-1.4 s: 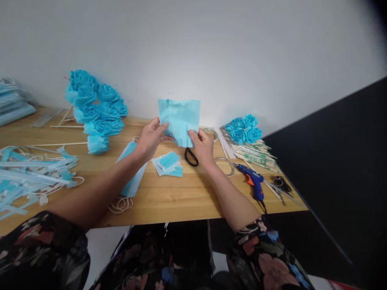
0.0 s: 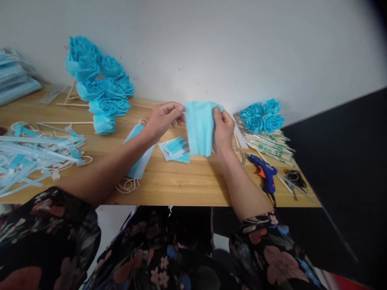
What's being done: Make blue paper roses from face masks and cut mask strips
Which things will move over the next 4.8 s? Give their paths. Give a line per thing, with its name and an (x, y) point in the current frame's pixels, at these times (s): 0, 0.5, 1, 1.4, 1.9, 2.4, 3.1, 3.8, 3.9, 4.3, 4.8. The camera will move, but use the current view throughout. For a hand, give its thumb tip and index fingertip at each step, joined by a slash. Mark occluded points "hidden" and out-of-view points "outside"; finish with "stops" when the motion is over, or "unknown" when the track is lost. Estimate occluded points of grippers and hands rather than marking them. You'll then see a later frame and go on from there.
blue face mask sheet: (200, 127) (212, 125) (211, 127) (195, 135) (190, 136) (184, 137) (182, 144) (182, 146) (182, 145) (179, 148) (178, 150)
small stack of cut mask strips: (176, 150) (181, 150) (185, 151) (192, 158) stops
left hand: (187, 107)/(183, 116) (176, 154)/(177, 151) (186, 143)/(184, 140) (191, 114)/(190, 113) (189, 110)/(179, 117) (179, 110)/(170, 119) (190, 128)/(182, 131) (189, 129)/(182, 132) (189, 128)/(183, 130) (187, 124)/(177, 130) (190, 128)/(180, 132)
right hand: (217, 106)/(212, 119) (225, 105)/(215, 116) (222, 105)/(214, 118) (208, 110)/(198, 116) (208, 109)/(207, 125) (204, 110)/(198, 120) (190, 125)/(189, 127) (198, 117)/(194, 128) (194, 119)/(192, 128) (188, 126)/(187, 130) (187, 127)/(187, 132)

